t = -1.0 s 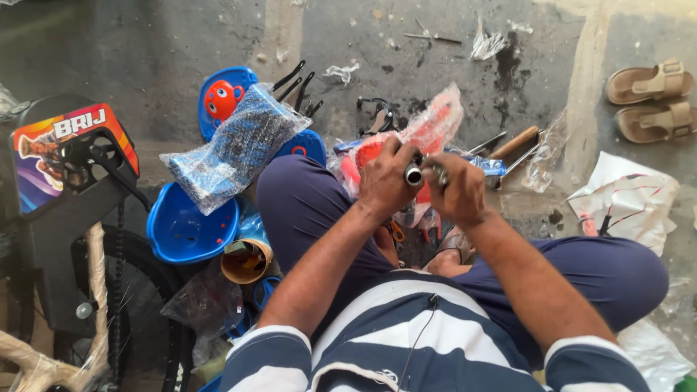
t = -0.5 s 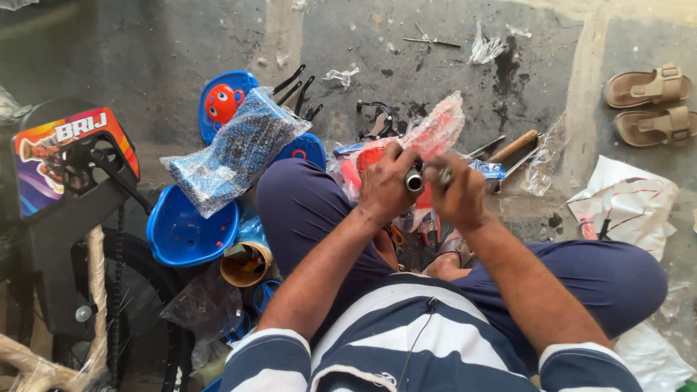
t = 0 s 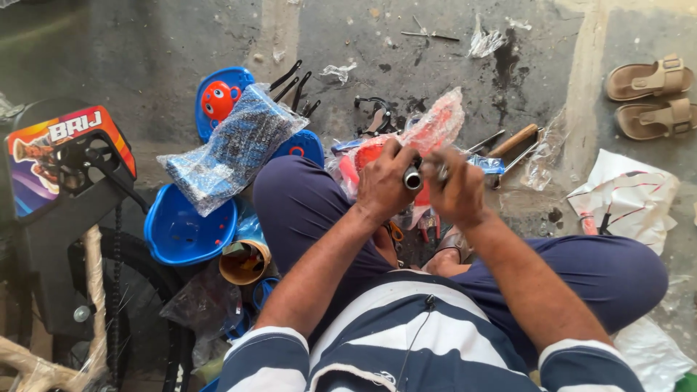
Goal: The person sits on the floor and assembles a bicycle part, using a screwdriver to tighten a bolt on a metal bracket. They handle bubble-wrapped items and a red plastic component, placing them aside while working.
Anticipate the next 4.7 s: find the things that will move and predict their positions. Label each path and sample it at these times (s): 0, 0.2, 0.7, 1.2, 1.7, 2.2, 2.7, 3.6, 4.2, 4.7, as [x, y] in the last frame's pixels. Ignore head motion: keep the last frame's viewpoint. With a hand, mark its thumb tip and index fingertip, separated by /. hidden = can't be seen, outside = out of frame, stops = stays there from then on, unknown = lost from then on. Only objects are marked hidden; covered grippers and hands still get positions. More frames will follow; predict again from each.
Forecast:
metal socket wrench: [437, 170] [449, 134] [451, 136] [449, 137] [448, 132] [448, 136] [452, 135] [434, 177] [446, 157] [440, 174]
right hand: [427, 159]/[436, 147] [457, 107]/[457, 101] [456, 111]/[458, 105] [453, 117]/[457, 109] [456, 108]/[457, 104] [456, 110]/[457, 105] [459, 111]/[461, 107] [426, 176]/[436, 167] [440, 145]/[451, 134] [429, 166]/[441, 156]

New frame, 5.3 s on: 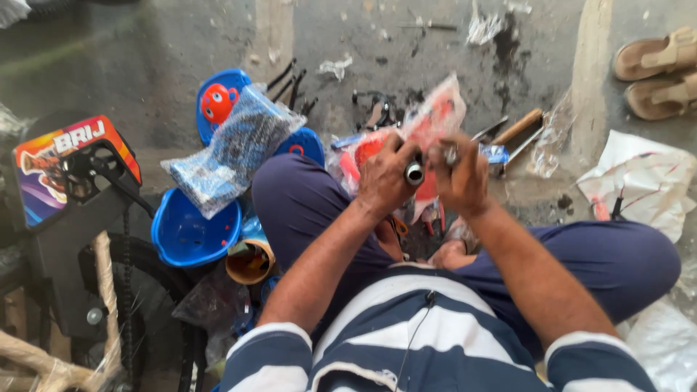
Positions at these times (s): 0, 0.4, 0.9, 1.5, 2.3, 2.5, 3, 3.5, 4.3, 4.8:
red plastic-wrapped bicycle saddle with backrest and seat post: [406, 148] [404, 148] [405, 147] [409, 151] [406, 146] [406, 143] [405, 141] [403, 140] [311, 190] [306, 189]
metal socket wrench: [442, 157] [432, 165] [437, 160] [441, 161] [462, 129] [437, 170] [440, 176] [464, 118] [440, 183] [396, 119]
left hand: [421, 162]/[416, 152] [422, 160]/[413, 152] [421, 161]/[414, 152] [420, 163]/[416, 153] [422, 160]/[414, 146] [419, 162]/[412, 146] [419, 162]/[411, 148] [416, 159]/[409, 146] [185, 73]/[221, 54] [265, 168]/[239, 129]
right hand: [433, 145]/[445, 133] [422, 162]/[435, 151] [436, 152]/[445, 137] [436, 145]/[446, 134] [455, 117]/[465, 106] [425, 163]/[438, 154] [428, 178]/[440, 169] [468, 108]/[471, 103] [420, 211]/[399, 168] [372, 118]/[375, 109]

